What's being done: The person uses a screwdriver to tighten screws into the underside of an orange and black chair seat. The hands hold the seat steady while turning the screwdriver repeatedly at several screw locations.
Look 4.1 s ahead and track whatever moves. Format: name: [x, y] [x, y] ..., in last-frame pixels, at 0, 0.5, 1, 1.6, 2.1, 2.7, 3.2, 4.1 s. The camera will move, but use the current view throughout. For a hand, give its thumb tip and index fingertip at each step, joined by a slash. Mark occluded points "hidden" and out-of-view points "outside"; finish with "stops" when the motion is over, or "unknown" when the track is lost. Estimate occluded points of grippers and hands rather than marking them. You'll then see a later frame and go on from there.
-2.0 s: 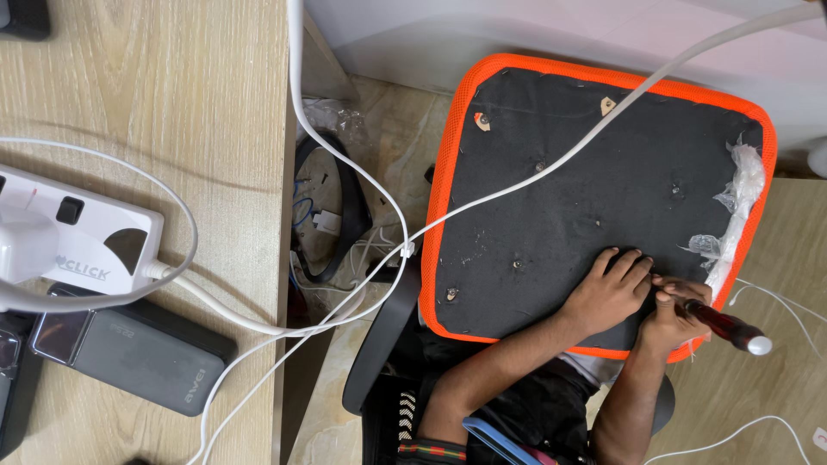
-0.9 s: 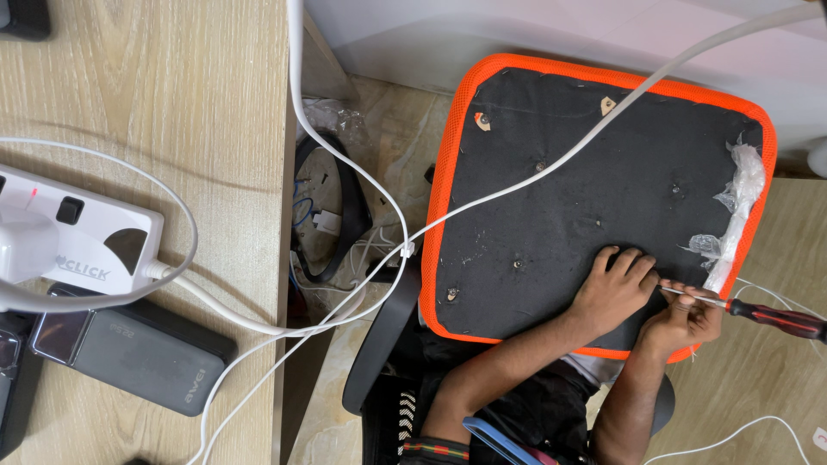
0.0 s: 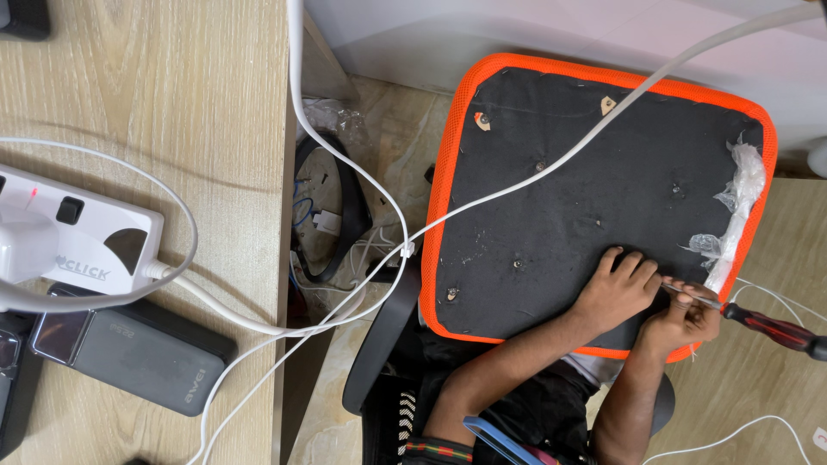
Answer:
red and black screwdriver: [742, 315] [742, 311] [732, 308] [737, 301] [736, 305] [736, 297] [724, 319] [740, 306]
right hand: [685, 285]/[686, 288] [684, 286]/[685, 288] [665, 281]/[679, 284] [676, 284]/[688, 285] [678, 285]/[687, 284] [678, 279]/[687, 280] [667, 286]/[689, 289] [681, 281]/[689, 285]

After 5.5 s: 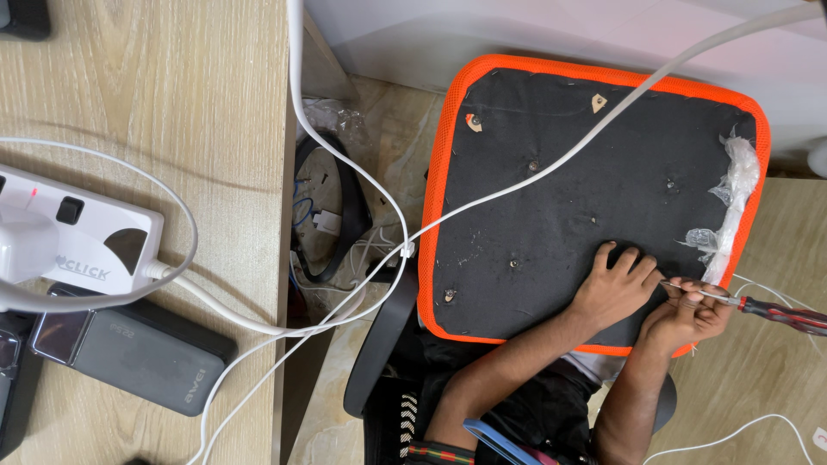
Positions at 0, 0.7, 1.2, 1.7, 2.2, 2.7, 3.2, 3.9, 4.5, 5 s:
red and black screwdriver: [749, 305] [752, 306] [747, 311] [722, 298] [715, 296] [721, 298] [736, 301] [746, 300] [745, 305] [732, 296]
orange and black chair seat: [591, 208] [591, 208] [591, 208] [591, 208] [591, 208] [591, 208] [590, 208] [583, 207] [571, 205] [573, 203]
left hand: [653, 279]/[643, 273] [653, 281]/[646, 279] [657, 296]/[647, 291] [647, 279]/[633, 285] [645, 276]/[637, 276] [642, 275]/[636, 274] [648, 280]/[648, 266] [644, 275]/[643, 268] [613, 254]/[618, 239] [530, 228]/[535, 217]
right hand: [696, 286]/[707, 287] [701, 285]/[710, 285] [695, 284]/[700, 290] [668, 280]/[671, 279] [659, 276]/[670, 276] [665, 279]/[666, 278] [678, 278]/[686, 281] [692, 281]/[696, 284] [698, 273]/[701, 273] [682, 268]/[686, 268]

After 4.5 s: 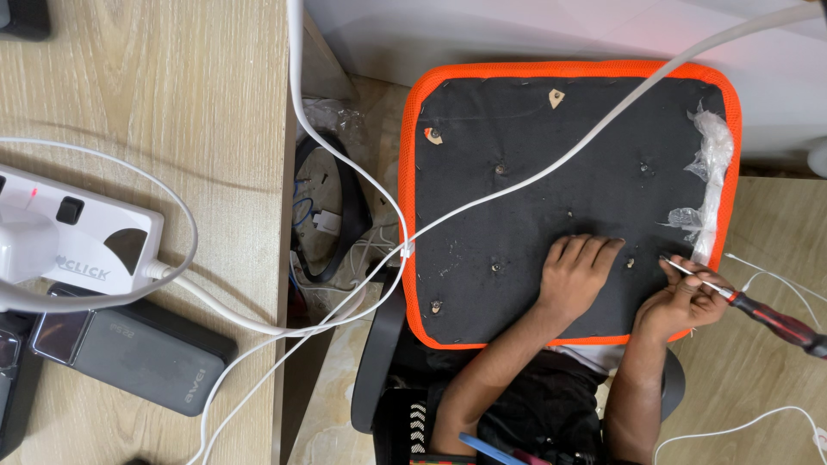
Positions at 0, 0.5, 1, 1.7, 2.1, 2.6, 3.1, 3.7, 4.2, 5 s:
red and black screwdriver: [744, 302] [732, 294] [722, 291] [719, 288] [717, 285] [711, 287] [718, 295] [642, 249] [644, 281] [627, 296]
orange and black chair seat: [569, 204] [569, 202] [570, 203] [570, 202] [571, 202] [573, 203] [587, 206] [610, 212] [624, 218] [623, 216]
left hand: [611, 252]/[616, 237] [527, 227]/[532, 217] [552, 233]/[560, 216] [564, 234]/[567, 213] [577, 255]/[586, 238] [564, 262]/[601, 245] [510, 264]/[538, 239] [536, 255]/[565, 226] [551, 257]/[580, 231] [548, 252]/[572, 225]
right hand: [697, 270]/[701, 271] [681, 266]/[685, 266] [671, 263]/[675, 263] [668, 262]/[672, 263] [661, 262]/[666, 264] [653, 267]/[658, 267] [661, 271]/[665, 276] [591, 260]/[593, 253] [590, 264]/[600, 261] [581, 265]/[587, 264]

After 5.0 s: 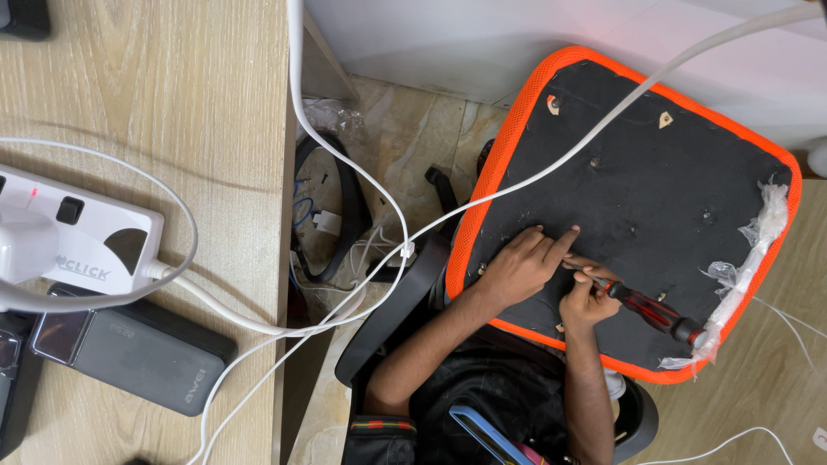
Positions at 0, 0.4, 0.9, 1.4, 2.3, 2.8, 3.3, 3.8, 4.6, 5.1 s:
red and black screwdriver: [628, 297] [626, 294] [631, 295] [633, 295] [624, 299] [626, 297] [620, 293] [610, 280] [627, 270] [586, 278]
right hand: [581, 266]/[587, 266] [582, 263]/[589, 263] [579, 270]/[588, 266] [584, 267]/[591, 265] [577, 267]/[588, 266] [582, 264]/[588, 266] [583, 261]/[581, 264] [562, 258]/[572, 257] [575, 253]/[579, 251] [554, 261]/[562, 253]

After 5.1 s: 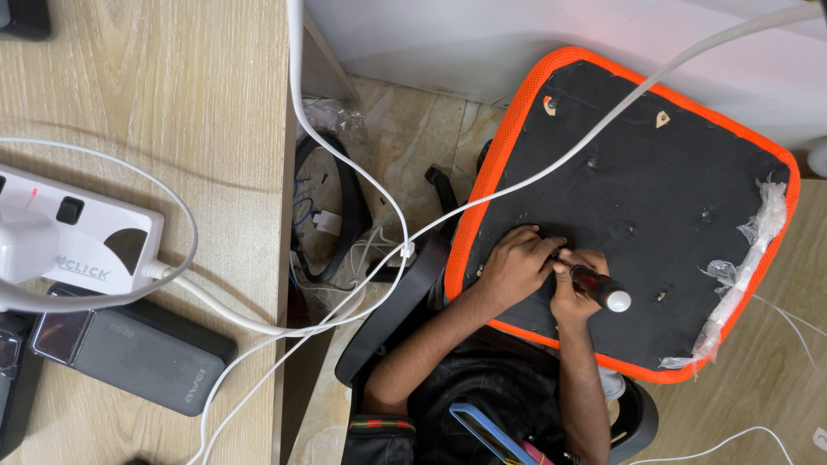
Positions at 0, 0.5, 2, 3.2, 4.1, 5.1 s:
red and black screwdriver: [587, 279] [602, 279] [604, 281] [606, 271] [602, 273] [603, 278]
right hand: [554, 262]/[562, 254] [562, 256]/[568, 257] [556, 261]/[580, 259] [566, 258]/[565, 255] [562, 261]/[574, 250] [556, 261]/[579, 262]

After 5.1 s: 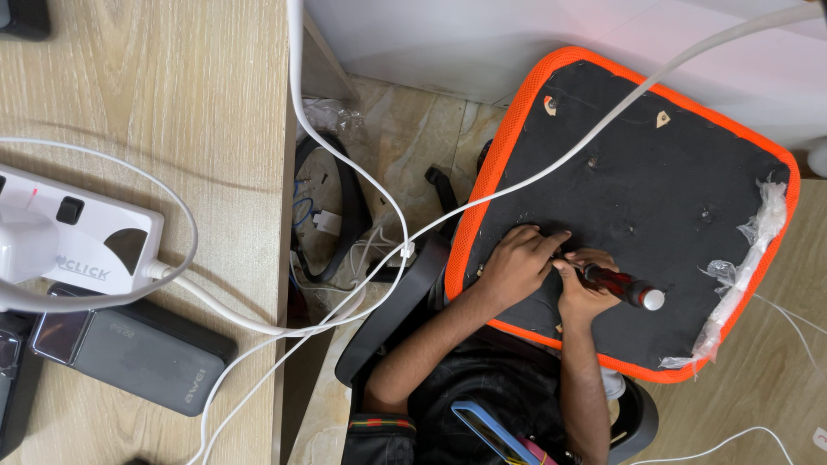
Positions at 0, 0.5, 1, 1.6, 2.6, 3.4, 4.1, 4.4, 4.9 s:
red and black screwdriver: [603, 278] [597, 279] [569, 279] [612, 276] [624, 257] [627, 255] [619, 265] [612, 283] [624, 271]
orange and black chair seat: [623, 216] [623, 216] [623, 216] [623, 216] [630, 217] [640, 223] [630, 220] stops
left hand: [552, 256]/[565, 231] [552, 256]/[565, 232] [556, 257]/[565, 234] [553, 257]/[567, 234] [559, 254]/[573, 230] [576, 256]/[590, 232] [560, 256]/[574, 233] stops
right hand: [556, 261]/[579, 262] [555, 259]/[573, 258] [555, 256]/[563, 259] [558, 255]/[572, 255] [577, 251]/[583, 246] [590, 253]/[597, 248] [577, 254]/[579, 250] [560, 259]/[579, 256] [571, 254]/[580, 253]

